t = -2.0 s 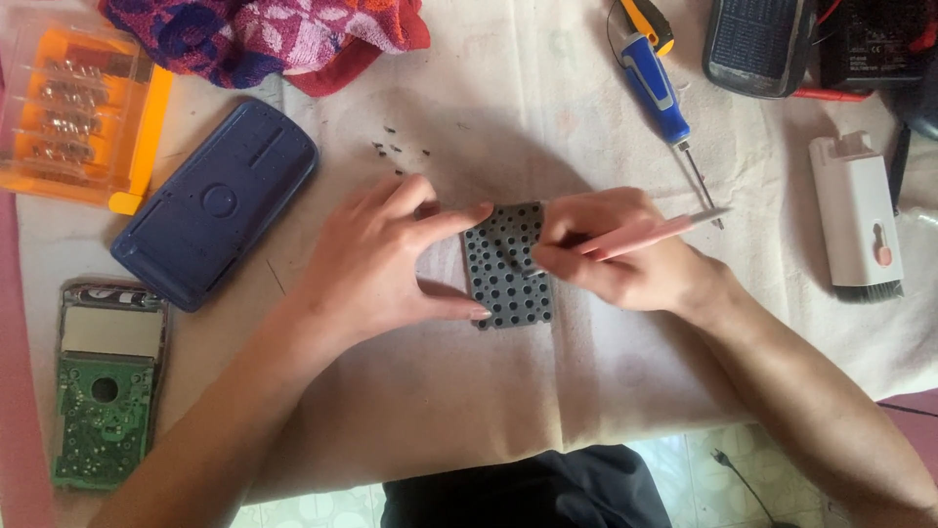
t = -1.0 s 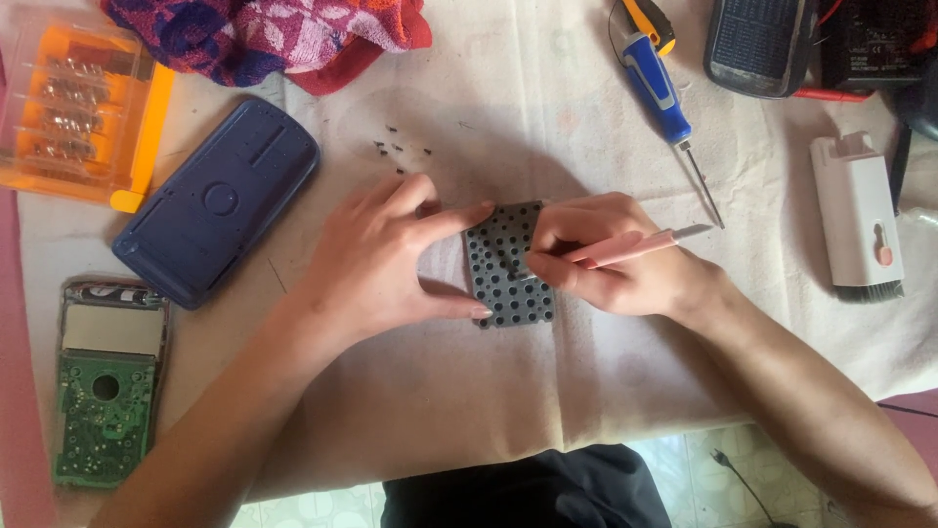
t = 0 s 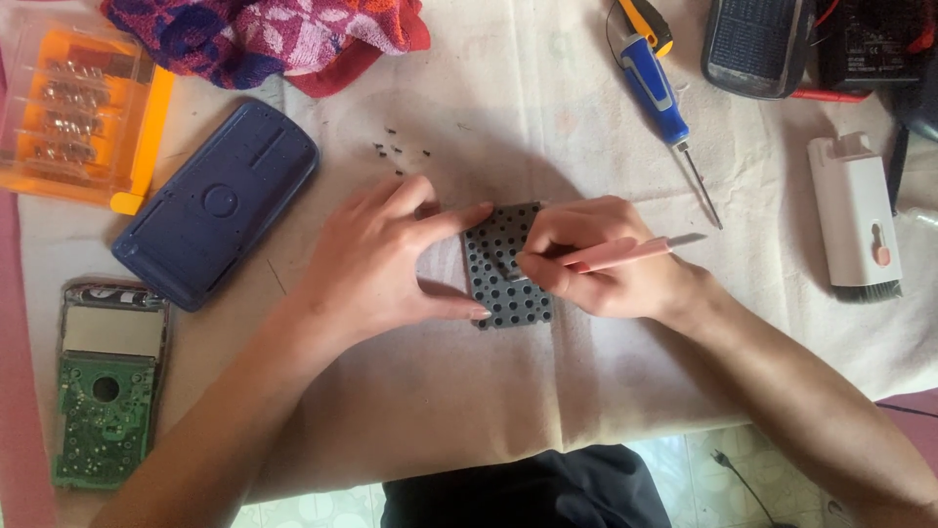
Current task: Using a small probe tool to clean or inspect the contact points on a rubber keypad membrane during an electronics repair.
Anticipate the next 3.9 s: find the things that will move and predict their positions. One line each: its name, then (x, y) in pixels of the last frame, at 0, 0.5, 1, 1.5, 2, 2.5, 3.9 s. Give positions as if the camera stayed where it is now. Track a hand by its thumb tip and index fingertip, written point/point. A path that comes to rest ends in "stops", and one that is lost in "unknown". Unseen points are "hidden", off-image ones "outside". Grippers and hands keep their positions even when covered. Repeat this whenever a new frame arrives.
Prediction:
pink pen-shaped cleaning probe: (610, 257) (635, 227) (596, 261) (586, 269) (574, 281) (574, 280) (587, 268)
right hand: (522, 256)/(549, 271) (549, 241)/(591, 261) (513, 258)/(529, 278) (496, 272)/(513, 278) (484, 294)/(495, 285) (483, 289)/(499, 284) (498, 265)/(518, 279)

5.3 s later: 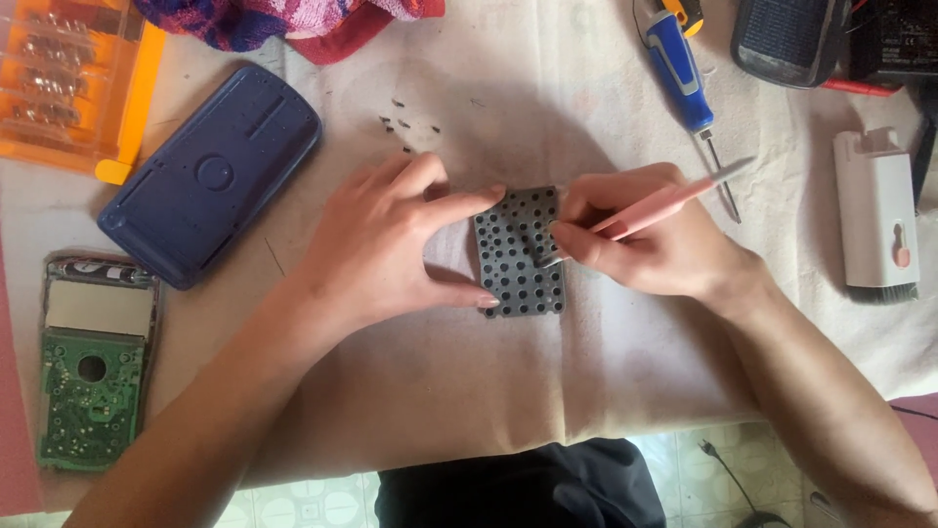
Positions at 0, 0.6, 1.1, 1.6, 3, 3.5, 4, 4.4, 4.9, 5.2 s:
pink pen-shaped cleaning probe: (646, 214) (623, 244) (640, 227) (665, 208) (634, 166) (631, 138) (568, 111) (557, 116) (554, 116) (549, 116)
gray rubber keypad membrane: (519, 252) (519, 252) (519, 253) (518, 252) (517, 261) (489, 221) (469, 165) stops
left hand: (489, 309)/(495, 192) (489, 308)/(494, 191) (489, 309)/(495, 194) (490, 310)/(494, 191) (484, 226)/(484, 201) (464, 163)/(462, 155) (435, 95)/(427, 88) (450, 196)/(429, 125) (450, 232)/(421, 139) (458, 219)/(441, 119)
right hand: (556, 230)/(583, 253) (527, 254)/(535, 260) (543, 235)/(567, 255) (568, 227)/(583, 250) (546, 192)/(555, 216) (557, 161)/(541, 178) (491, 126)/(495, 133) (479, 137)/(494, 136) stops

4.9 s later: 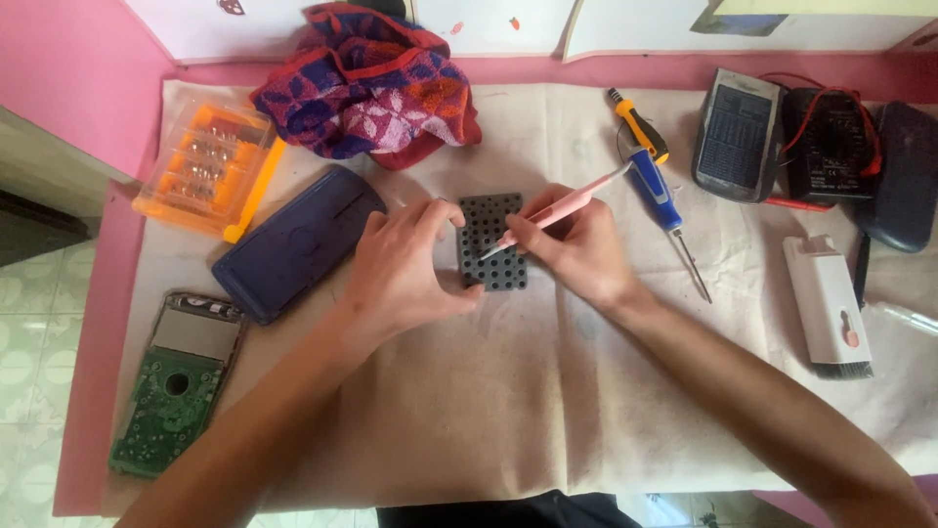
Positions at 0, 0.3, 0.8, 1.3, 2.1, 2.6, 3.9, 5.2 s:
pink pen-shaped cleaning probe: (558, 211) (555, 211) (553, 216) (558, 213) (556, 227) (596, 212) (591, 214) (569, 230)
left hand: (476, 293)/(460, 222) (483, 283)/(476, 209) (482, 286)/(481, 209) (477, 283)/(478, 213) (478, 287)/(480, 213) (479, 288)/(479, 214) (479, 292)/(480, 210) (464, 232)/(471, 210)
right hand: (505, 223)/(512, 226) (505, 225)/(512, 225) (498, 228)/(504, 222) (506, 226)/(515, 225) (504, 235)/(507, 225) (545, 215)/(551, 220) (539, 214)/(540, 220) (513, 233)/(524, 235)

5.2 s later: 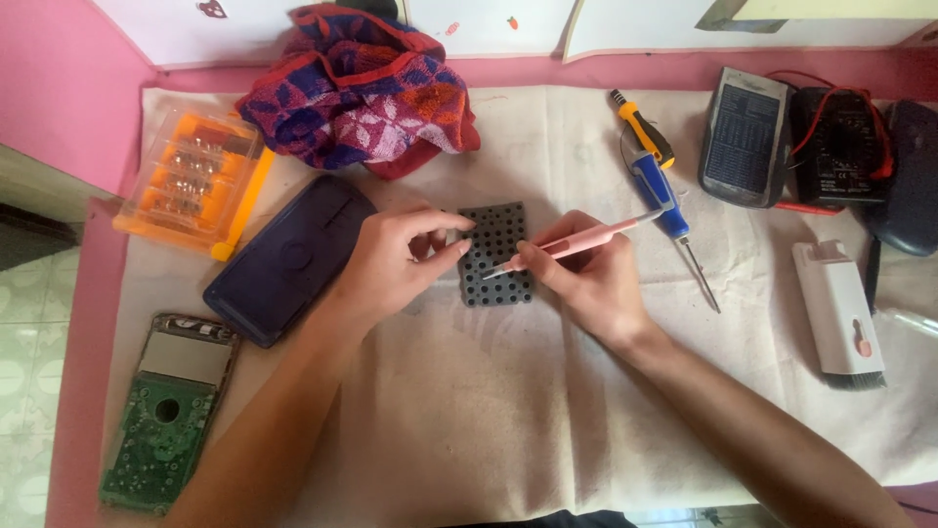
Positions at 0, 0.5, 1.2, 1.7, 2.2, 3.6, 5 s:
pink pen-shaped cleaning probe: (573, 243) (555, 251) (555, 251) (557, 251) (569, 248) (627, 234) (621, 240)
left hand: (462, 246)/(470, 224) (465, 242)/(472, 222) (459, 245)/(460, 228) (465, 251)/(472, 229) (476, 300)/(488, 236) (481, 297)/(491, 220) (476, 309)/(486, 201)
right hand: (514, 248)/(525, 249) (495, 260)/(505, 252) (497, 259)/(505, 253) (500, 261)/(510, 252) (512, 256)/(524, 249) (577, 238)/(576, 239) (573, 242)/(571, 246)

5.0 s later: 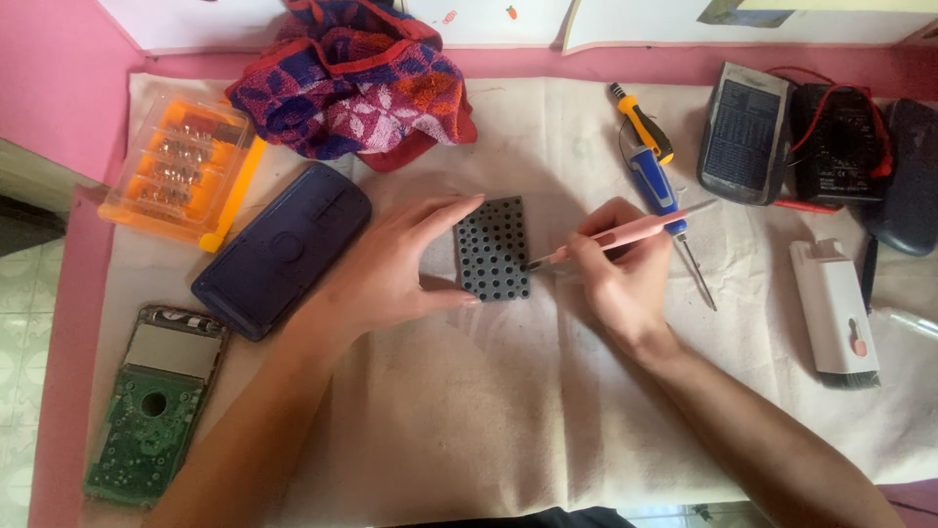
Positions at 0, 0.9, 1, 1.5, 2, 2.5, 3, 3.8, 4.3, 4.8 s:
pink pen-shaped cleaning probe: (620, 236) (614, 243) (617, 243) (566, 249) (570, 246) (575, 244) (609, 231) (618, 222) (554, 258) (587, 240)
right hand: (570, 238)/(569, 242) (555, 240)/(565, 246) (562, 238)/(568, 242) (499, 251)/(513, 248) (513, 249)/(523, 248) (520, 245)/(526, 247) (549, 233)/(558, 230) (557, 232)/(560, 232) (499, 266)/(503, 260) (528, 244)/(534, 246)

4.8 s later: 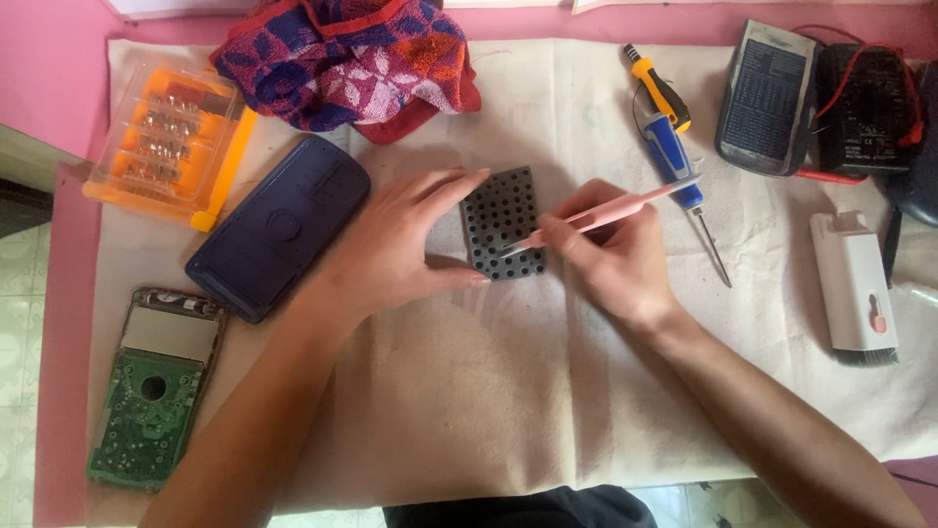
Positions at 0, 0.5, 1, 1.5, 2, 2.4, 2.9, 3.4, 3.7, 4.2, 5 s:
pink pen-shaped cleaning probe: (599, 216) (604, 219) (614, 218) (588, 232) (573, 231) (574, 231) (580, 224) (606, 214) (617, 208) (611, 220) (618, 214)
right hand: (537, 221)/(543, 222) (546, 221)/(548, 224) (552, 221)/(558, 222) (522, 237)/(531, 238) (513, 241)/(519, 238) (512, 241)/(517, 236) (516, 235)/(527, 233) (540, 216)/(545, 220) (551, 216)/(559, 220) (548, 227)/(551, 229) (552, 221)/(558, 224)

